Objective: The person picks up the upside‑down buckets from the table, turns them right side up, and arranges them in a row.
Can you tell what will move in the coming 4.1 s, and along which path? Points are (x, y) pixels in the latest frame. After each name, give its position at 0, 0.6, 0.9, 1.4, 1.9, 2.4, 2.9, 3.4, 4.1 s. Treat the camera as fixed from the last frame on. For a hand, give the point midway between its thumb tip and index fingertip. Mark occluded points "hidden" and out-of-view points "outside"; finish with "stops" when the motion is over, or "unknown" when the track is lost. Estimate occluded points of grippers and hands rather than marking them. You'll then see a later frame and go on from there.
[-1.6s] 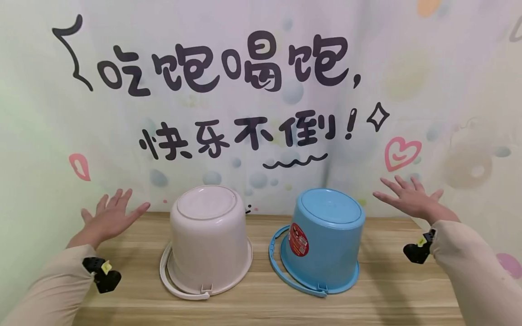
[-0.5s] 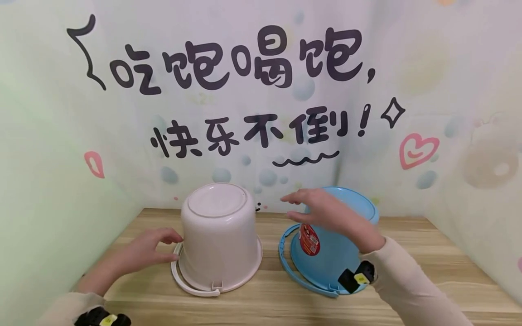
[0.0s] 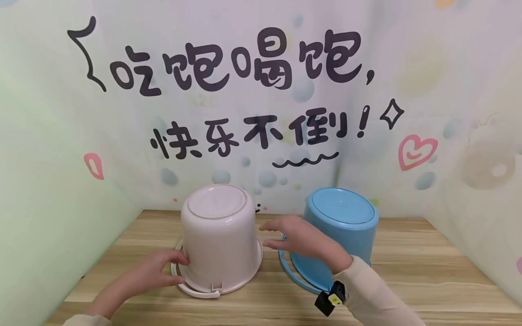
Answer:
pale pink plastic bucket: (219, 239) (219, 239) (219, 239) (219, 239) (220, 237) (219, 230) (220, 222) (222, 210) (221, 199)
left hand: (187, 273) (189, 283) (189, 288) (187, 290) (187, 286) (184, 279) (185, 267) (188, 254) (190, 232)
right hand: (261, 237) (250, 262) (249, 270) (250, 277) (250, 275) (251, 271) (252, 261) (259, 246) (265, 214)

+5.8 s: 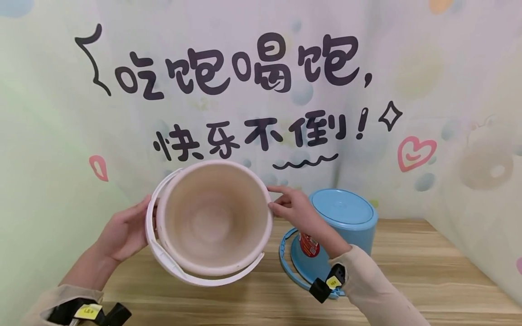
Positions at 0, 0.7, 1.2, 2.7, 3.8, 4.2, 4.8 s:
pale pink plastic bucket: (213, 220) (215, 225) (215, 230) stops
right hand: (265, 196) (261, 197) (260, 197) (258, 197) (284, 218) (309, 238) (357, 252)

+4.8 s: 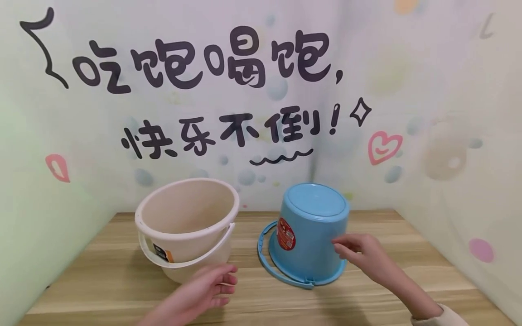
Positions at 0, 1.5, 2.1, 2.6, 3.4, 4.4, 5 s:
blue plastic bucket: (311, 235) (311, 235) (312, 234) (315, 230) (317, 218) (315, 207) (315, 212)
left hand: (235, 268) (277, 274) (278, 274) (283, 269) (294, 257) (300, 240) (290, 220)
right hand: (330, 244) (344, 249) (344, 255) (345, 250) (349, 239) (358, 227) (364, 212)

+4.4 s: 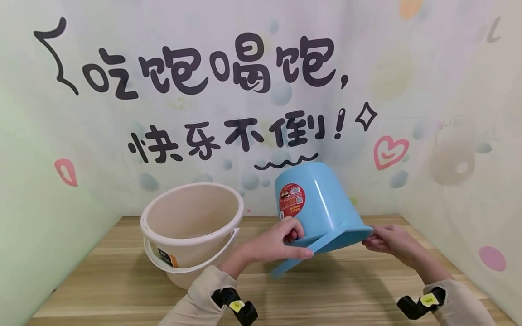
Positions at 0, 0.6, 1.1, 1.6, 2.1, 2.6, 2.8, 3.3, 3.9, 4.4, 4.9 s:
blue plastic bucket: (320, 212) (320, 217) (322, 224) (322, 223) (317, 217) (318, 224) (318, 227) (319, 236) stops
left hand: (304, 246) (295, 226) (290, 215) (279, 203) (277, 195) (276, 195) (276, 197) (276, 201) (273, 205) (268, 218) (268, 225)
right hand: (364, 233) (370, 218) (369, 211) (368, 213) (364, 217) (363, 207) (363, 205) (363, 208) stops

